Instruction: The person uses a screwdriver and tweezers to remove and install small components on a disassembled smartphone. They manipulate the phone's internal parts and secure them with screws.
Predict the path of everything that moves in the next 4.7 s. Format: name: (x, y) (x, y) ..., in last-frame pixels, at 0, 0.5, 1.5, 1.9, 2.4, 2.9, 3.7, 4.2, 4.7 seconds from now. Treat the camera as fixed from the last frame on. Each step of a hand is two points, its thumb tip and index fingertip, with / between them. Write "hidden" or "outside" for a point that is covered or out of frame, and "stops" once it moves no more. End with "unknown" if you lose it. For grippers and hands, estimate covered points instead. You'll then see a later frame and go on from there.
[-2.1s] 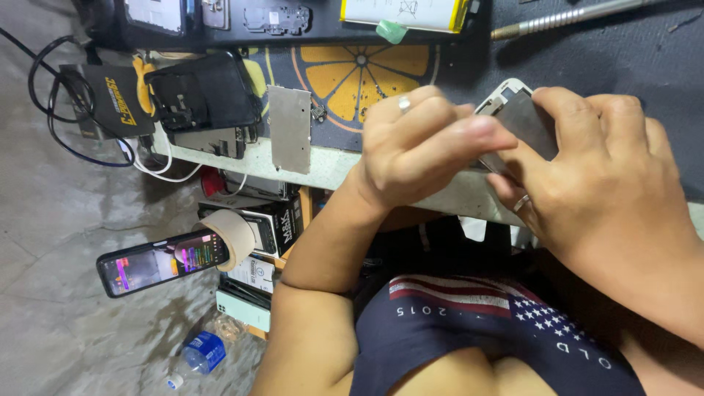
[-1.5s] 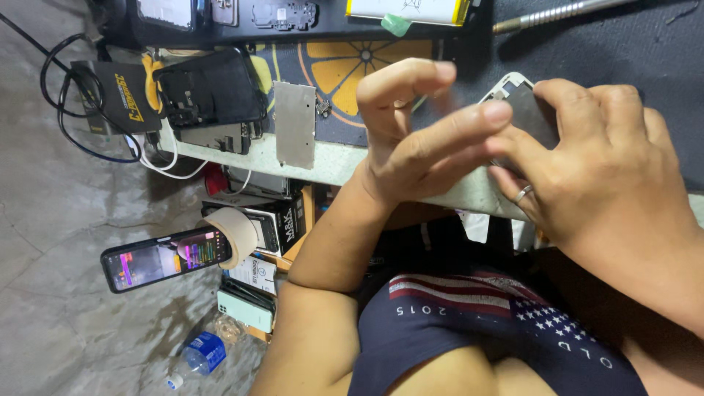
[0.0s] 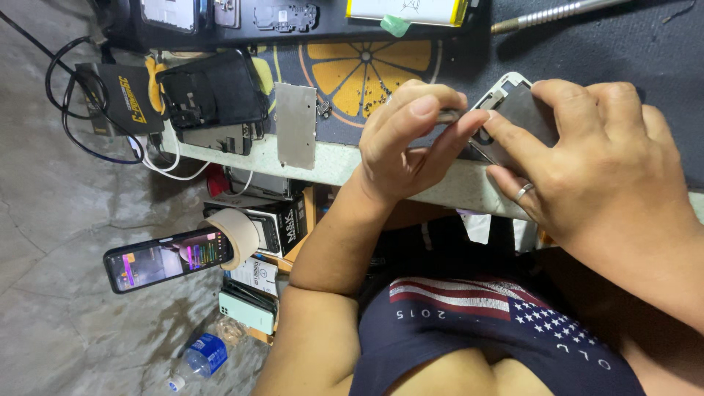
silver precision screwdriver with red cap: (445, 116) (452, 113) (427, 94) (424, 98) (444, 104) (455, 111) (460, 111) (467, 110) hidden
white-framed phone screen assembly: (526, 125) (526, 124) (585, 124) (585, 124) (532, 115) stops
left hand: (482, 116)/(439, 88) (482, 114)/(448, 85) (474, 107)/(361, 90) (474, 100)/(368, 80) (481, 109)/(431, 79) (489, 114)/(450, 85) (489, 116)/(455, 88) (495, 115)/(460, 93) (495, 116)/(485, 94)
right hand: (500, 171)/(490, 118) (498, 171)/(488, 115) (577, 82)/(577, 67) outside (509, 175)/(498, 94) (515, 175)/(503, 103) (513, 174)/(503, 105) (513, 175)/(506, 110) (517, 176)/(510, 106)

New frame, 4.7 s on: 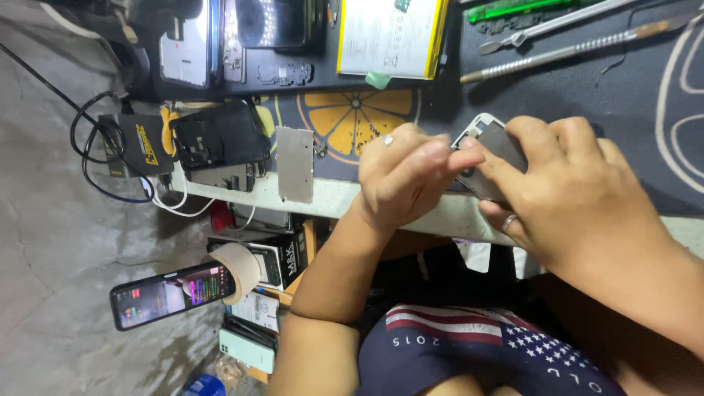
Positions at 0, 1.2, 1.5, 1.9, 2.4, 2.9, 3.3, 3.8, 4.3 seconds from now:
silver precision screwdriver with red cap: hidden hidden hidden hidden (430, 157) (429, 156) (422, 154) (414, 153) (412, 148)
left hand: (464, 160)/(450, 146) (457, 157)/(446, 156) (460, 158)/(440, 149) (454, 155)/(431, 146) (460, 158)/(418, 144) (456, 154)/(422, 139) (452, 153)/(399, 140) (448, 151)/(389, 144) (446, 147)/(386, 132)

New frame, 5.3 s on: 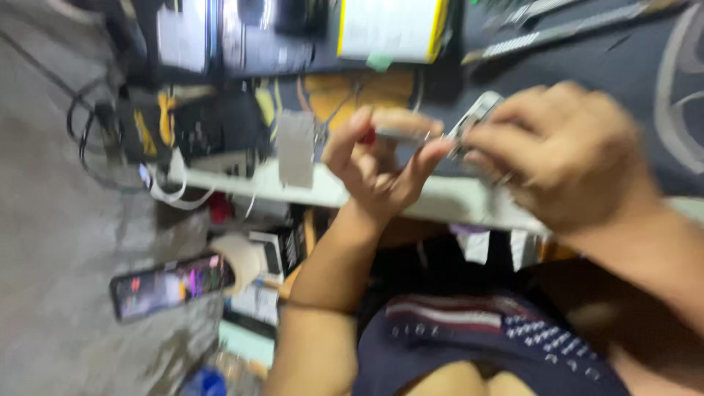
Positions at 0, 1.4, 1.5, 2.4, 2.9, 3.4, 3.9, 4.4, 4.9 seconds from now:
silver precision screwdriver with red cap: (400, 135) (402, 128) (409, 129) (412, 140) (409, 145) (434, 140) (436, 130) (437, 132) (443, 127)
left hand: (443, 148)/(360, 119) (436, 135)/(366, 126) (442, 137)/(373, 127) (445, 146)/(379, 136) (446, 150)/(382, 140) (465, 146)/(403, 134) (462, 140)/(410, 121) (463, 141)/(415, 123) (462, 138)/(423, 112)
right hand: (473, 161)/(473, 136) (519, 210)/(491, 134) (518, 210)/(490, 134) (523, 198)/(474, 142) (514, 188)/(473, 137) (508, 222)/(478, 147) (505, 208)/(481, 145) (505, 216)/(476, 149) (503, 219)/(475, 150)

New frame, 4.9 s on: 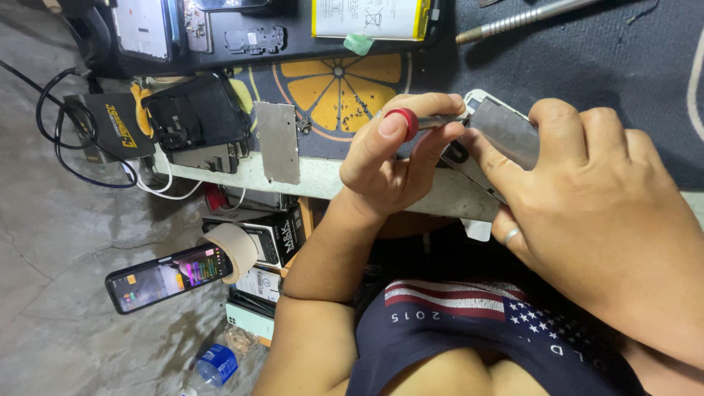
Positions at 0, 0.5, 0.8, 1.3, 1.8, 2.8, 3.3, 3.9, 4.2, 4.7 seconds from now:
silver precision screwdriver with red cap: (429, 121) (444, 114) (435, 117) hidden hidden (459, 98) (435, 106) (422, 114) (423, 114) (401, 110)
white-framed phone screen assembly: (506, 147) (506, 144) (504, 146) (504, 148) (506, 146) (510, 145) (508, 147) (513, 162) stops
left hand: (455, 129)/(401, 111) (470, 131)/(429, 115) (465, 126)/(436, 101) (480, 120)/(445, 94) (478, 116)/(446, 91) (476, 119)/(449, 100) (463, 119)/(423, 87) (456, 126)/(370, 95) (456, 128)/(369, 93) (438, 112)/(349, 115)
right hand: (502, 215)/(472, 140) (507, 212)/(480, 144) (508, 212)/(470, 137) (501, 209)/(470, 135) (509, 210)/(472, 134) (513, 199)/(476, 135) (509, 206)/(477, 138) (500, 161)/(496, 110) (493, 137)/(504, 122) (586, 66)/(616, 52)

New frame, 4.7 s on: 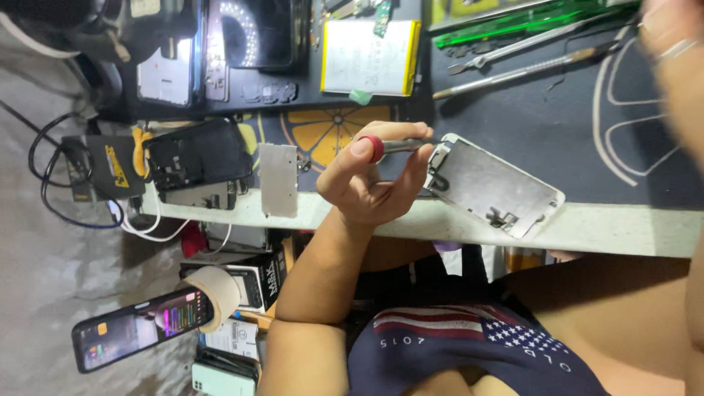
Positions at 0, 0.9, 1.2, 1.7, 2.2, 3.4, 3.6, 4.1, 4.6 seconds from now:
silver precision screwdriver with red cap: (400, 145) (424, 134) (420, 130) (426, 130) (432, 144) (435, 136) (449, 169) (430, 145) (425, 159)
white-framed phone screen assembly: (492, 185) (492, 185) (492, 185) (492, 185) (488, 183) (487, 169) stops
left hand: (426, 150)/(364, 146) (438, 145)/(398, 113) (438, 144)/(392, 106) (442, 147)/(401, 106) (447, 154)/(417, 118) (456, 144)/(438, 108) (465, 182)/(455, 161) (453, 151)/(432, 119) (446, 156)/(417, 143)
right hand: (531, 119)/(550, 109) (463, 166)/(448, 146) (463, 164)/(451, 151) (461, 160)/(452, 147) (478, 222)/(470, 168) (484, 198)/(463, 158) (486, 196)/(470, 172) (481, 211)/(462, 165) (480, 206)/(459, 163)

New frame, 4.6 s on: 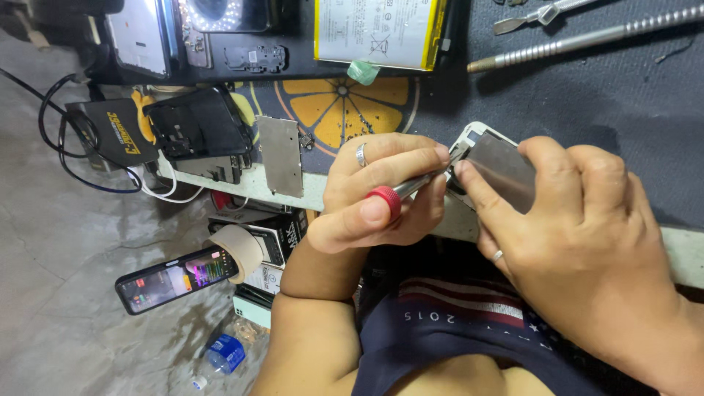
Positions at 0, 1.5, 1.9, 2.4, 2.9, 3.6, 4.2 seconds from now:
silver precision screwdriver with red cap: (410, 187) (408, 197) (424, 193) (414, 162) (434, 153) (445, 165) (433, 159)
left hand: (448, 168)/(389, 186) (449, 172)/(385, 202) (460, 169)/(412, 208) (454, 157)/(383, 152) (461, 168)/(430, 170) (464, 168)/(416, 158) (458, 159)/(398, 154)
right hand: (493, 218)/(471, 164) (491, 221)/(468, 171) (490, 221)/(465, 167) (491, 222)/(469, 167) (492, 225)/(474, 178) (490, 230)/(470, 185) (486, 221)/(462, 179)

